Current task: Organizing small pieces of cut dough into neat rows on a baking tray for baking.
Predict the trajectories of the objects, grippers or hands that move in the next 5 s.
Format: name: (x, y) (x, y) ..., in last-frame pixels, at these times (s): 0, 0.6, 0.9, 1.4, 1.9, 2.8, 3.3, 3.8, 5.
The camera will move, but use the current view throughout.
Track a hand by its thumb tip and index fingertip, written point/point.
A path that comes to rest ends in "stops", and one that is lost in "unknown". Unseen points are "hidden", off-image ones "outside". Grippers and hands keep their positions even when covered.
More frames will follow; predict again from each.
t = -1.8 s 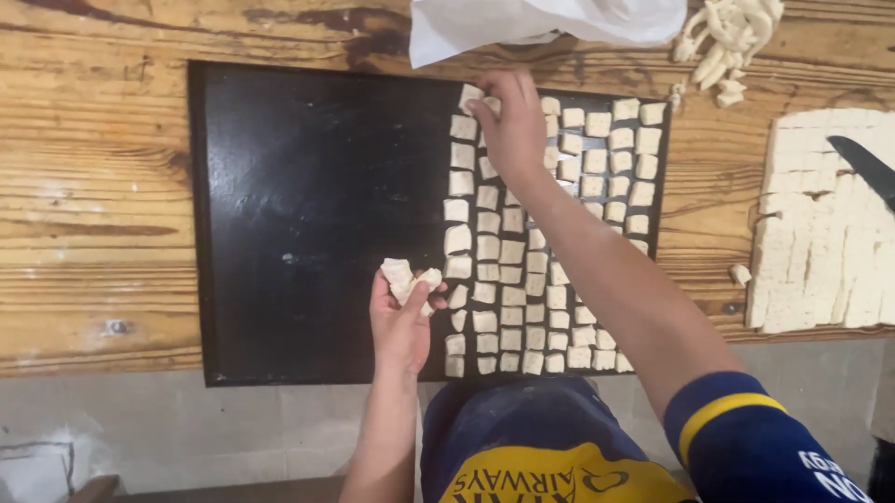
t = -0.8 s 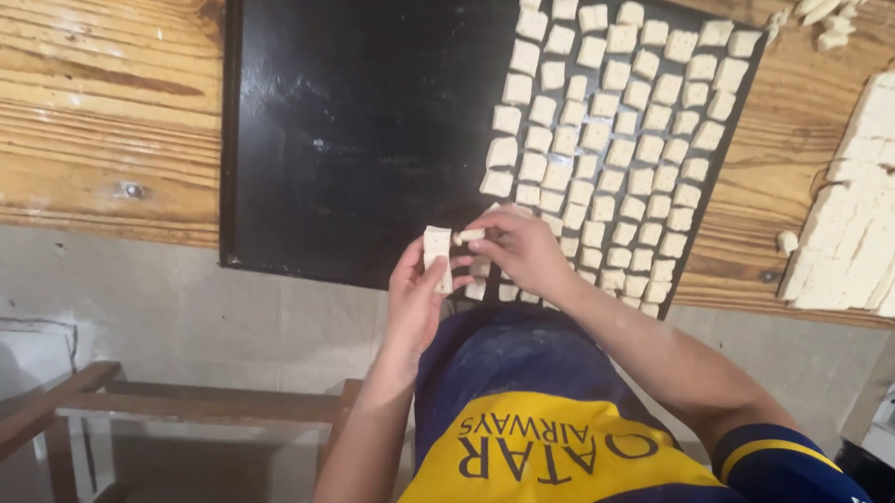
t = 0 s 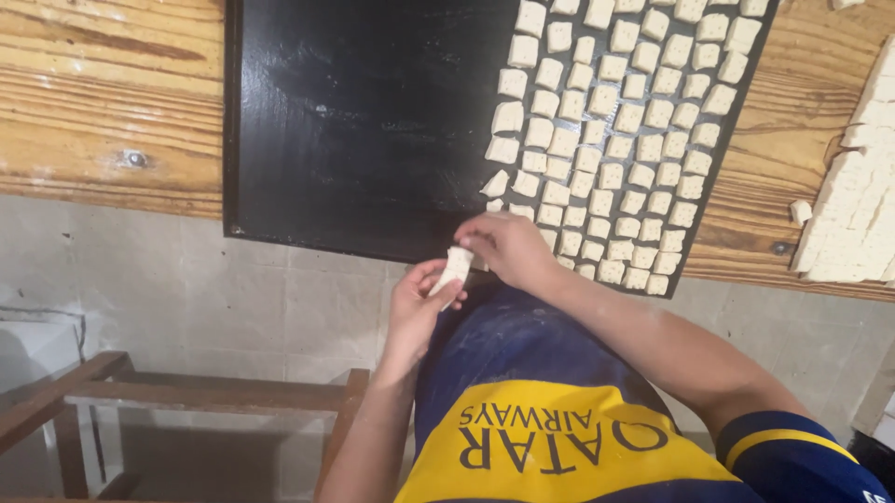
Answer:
square dough piece: (460, 258) (458, 230) stops
square dough piece: (450, 277) (433, 252) (459, 226) (461, 216) (462, 207) stops
square dough piece: hidden (423, 270) (445, 259) (467, 192) (464, 180) stops
small dough chunk: (800, 211) (800, 211) (800, 211) (800, 211) (800, 211) (803, 289) (792, 267) (736, 206) (464, 150)
short dough strip: hidden hidden hidden hidden hidden (880, 181) (873, 160) (685, 192) (443, 166)
long dough strip: hidden hidden hidden hidden hidden hidden (798, 194) (785, 163) (785, 163)
left hand: (458, 285)/(445, 260) (434, 267)/(428, 241) (451, 258)/(435, 231) (468, 224)/(450, 199) (470, 201)/(475, 194) (876, 211)/(881, 164) (884, 166)/(880, 142) (699, 189)/(699, 169) (447, 172)/(443, 143)
right hand: (462, 240)/(456, 232) (457, 228)/(461, 217) (460, 215)/(458, 207) (469, 189)/(467, 179) (716, 151)/(716, 138) (837, 291)/(832, 280) (826, 268)/(819, 256) (767, 202)/(763, 187) (465, 109)/(471, 88)

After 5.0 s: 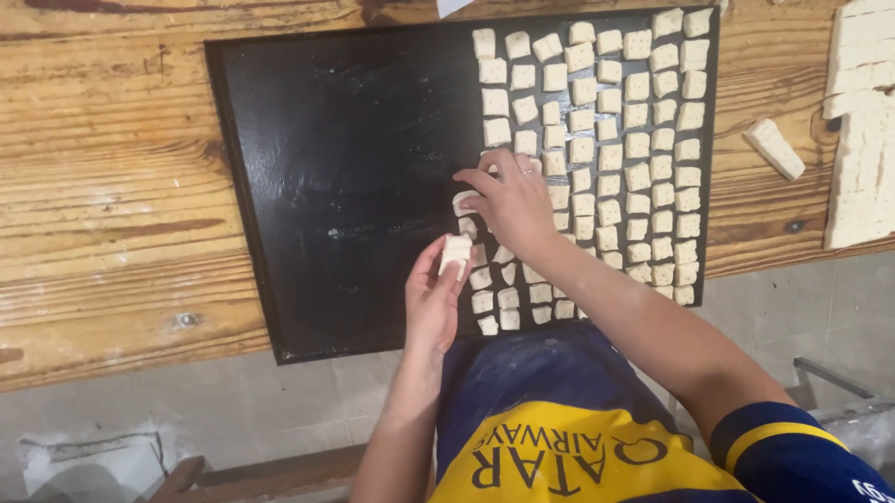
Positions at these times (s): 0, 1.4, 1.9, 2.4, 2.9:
long dough strip: (773, 148) (757, 136) (644, 179) (475, 215) (458, 177)
left hand: (459, 262)/(448, 235) (447, 219)/(438, 207) (607, 202)/(603, 164) (485, 211)/(476, 190) (461, 179)/(447, 157)
right hand: (460, 205)/(460, 185) (739, 126)/(795, 88) (690, 165)/(687, 151) (488, 136)/(486, 124) (453, 139)/(448, 128)

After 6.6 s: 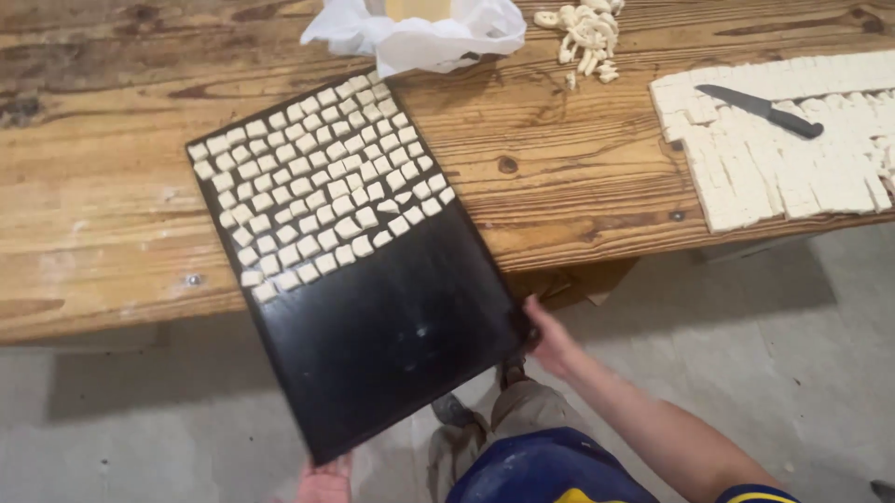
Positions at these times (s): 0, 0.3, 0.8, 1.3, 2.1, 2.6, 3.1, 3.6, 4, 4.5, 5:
black baking tray: (357, 258) (392, 236) (390, 227) (444, 209) (467, 190) stops
scored dough strip: hidden hidden hidden hidden (678, 93) (678, 93) (667, 95) (689, 68) (638, 172) (490, 302) (524, 303)
left hand: (274, 489)/(326, 449) (403, 402)/(425, 416) (472, 396)/(485, 413) (394, 328)/(425, 322) unknown
right hand: (530, 300)/(516, 306) (535, 318)/(532, 320) (546, 302)/(552, 296) (601, 313)/(601, 330) (706, 189)/(711, 178) (682, 101)/(679, 84) (664, 99)/(656, 82) (696, 54)/(688, 46) (654, 130)/(644, 132) (539, 257)/(536, 254) (528, 265)/(522, 260)

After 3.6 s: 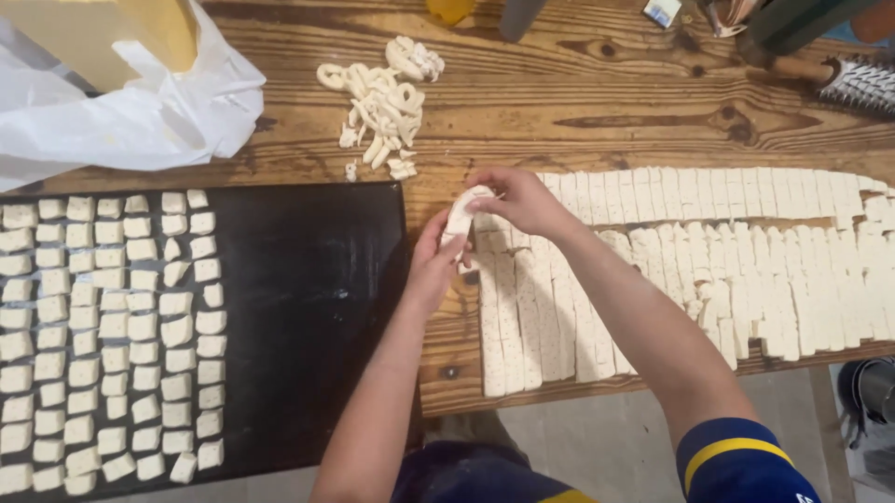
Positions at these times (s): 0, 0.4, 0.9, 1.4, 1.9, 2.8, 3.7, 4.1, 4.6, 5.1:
scored dough strip: (463, 218) (362, 369) outside outside (183, 502) hidden hidden hidden hidden hidden
small dough chunk: hidden (469, 268) (469, 268) (469, 268) (469, 268) (469, 268) (309, 336) (235, 365) (242, 370) (242, 370)
short dough strip: hidden hidden hidden hidden hidden hidden (452, 220) (452, 220) (478, 216) (483, 213)
left hand: (461, 235)/(443, 205) (367, 364)/(373, 349) outside outside/(216, 493) outside/(202, 481) (200, 477)/(199, 462) (246, 394)/(215, 394) (237, 397)/(206, 400) (347, 370)/(344, 359) (495, 258)/(473, 229)
right hand: (466, 208)/(465, 188) (391, 311)/(387, 306) (220, 471)/(224, 461) (194, 490)/(199, 472) (182, 495)/(192, 475) (234, 388)/(241, 371) (308, 346)/(302, 326) (232, 365)/(232, 345) (491, 215)/(487, 188) (480, 216)/(481, 188)

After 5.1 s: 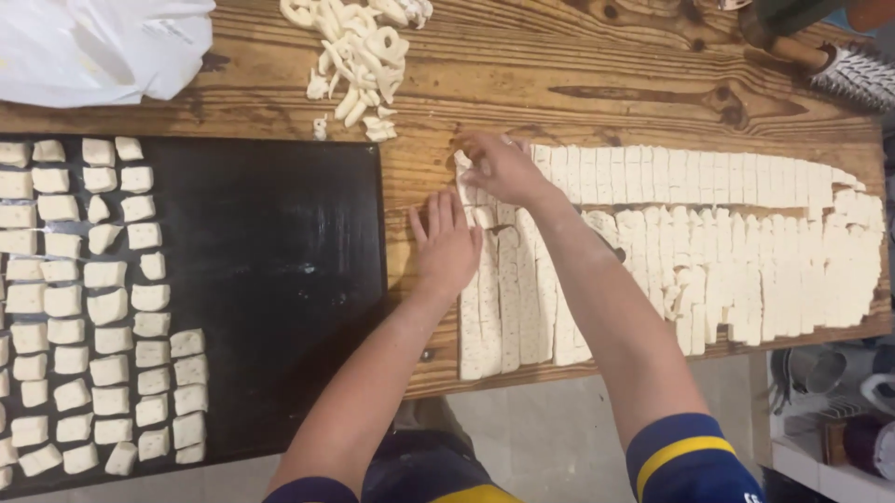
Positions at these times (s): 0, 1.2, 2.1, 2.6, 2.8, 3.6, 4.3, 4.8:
short dough strip: (466, 179) (321, 334) (154, 361) (173, 258) stops
scored dough strip: hidden hidden (358, 285) (358, 285) (383, 277) (463, 249) (482, 259) (378, 278)
left hand: (477, 229)/(453, 196) (320, 330)/(327, 313) (150, 362)/(144, 348) (126, 351)/(124, 319) (155, 361)/(160, 339) (480, 288)/(454, 249) (479, 295)/(476, 272) (399, 271)/(404, 250)
right hand: (462, 181)/(464, 149) (354, 250)/(343, 236) (161, 292)/(162, 278) (156, 256)/(160, 245) (184, 248)/(194, 223) (458, 248)/(464, 224) (482, 262)/(477, 250) (415, 227)/(407, 209)

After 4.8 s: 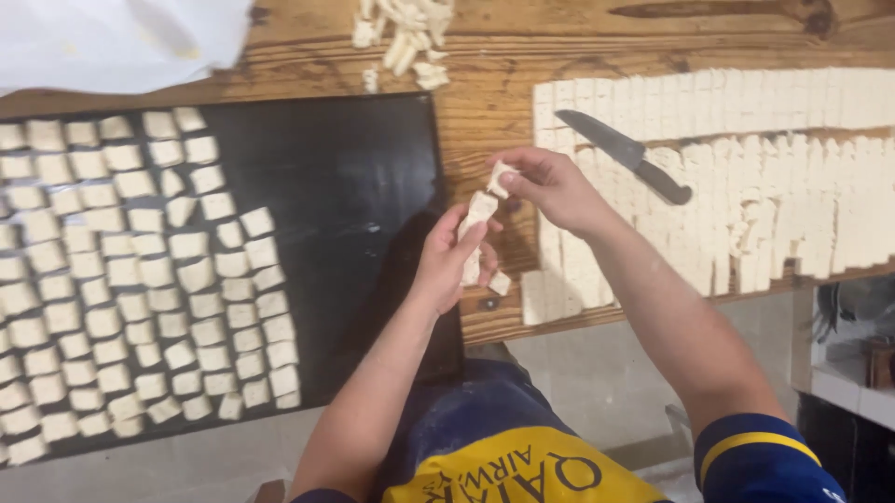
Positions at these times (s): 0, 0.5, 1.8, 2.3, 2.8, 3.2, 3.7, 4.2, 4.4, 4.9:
scored dough strip: (475, 235) (246, 316) (192, 248) (190, 233) (214, 320) (233, 409) (295, 376) (317, 376) stops
short dough strip: hidden hidden hidden hidden (517, 302) (517, 302) (517, 302) (530, 314) (536, 322) (495, 341)
left hand: (483, 225)/(484, 204) (253, 309)/(261, 294) (209, 238)/(214, 215) (204, 234)/(206, 215) (240, 325)/(237, 302) (242, 408)/(231, 397) (282, 406)/(269, 380) (434, 374)/(432, 351) (531, 348)/(513, 295) (505, 357)/(500, 342)
right hand: (499, 179)/(487, 161) (287, 206)/(284, 194) (219, 158)/(214, 145) (202, 148)/(205, 134) (206, 307)/(210, 293) (299, 389)/(295, 368) (297, 368)/(296, 362) (519, 301)/(519, 270) (532, 322)/(536, 300) (516, 324)/(512, 304)

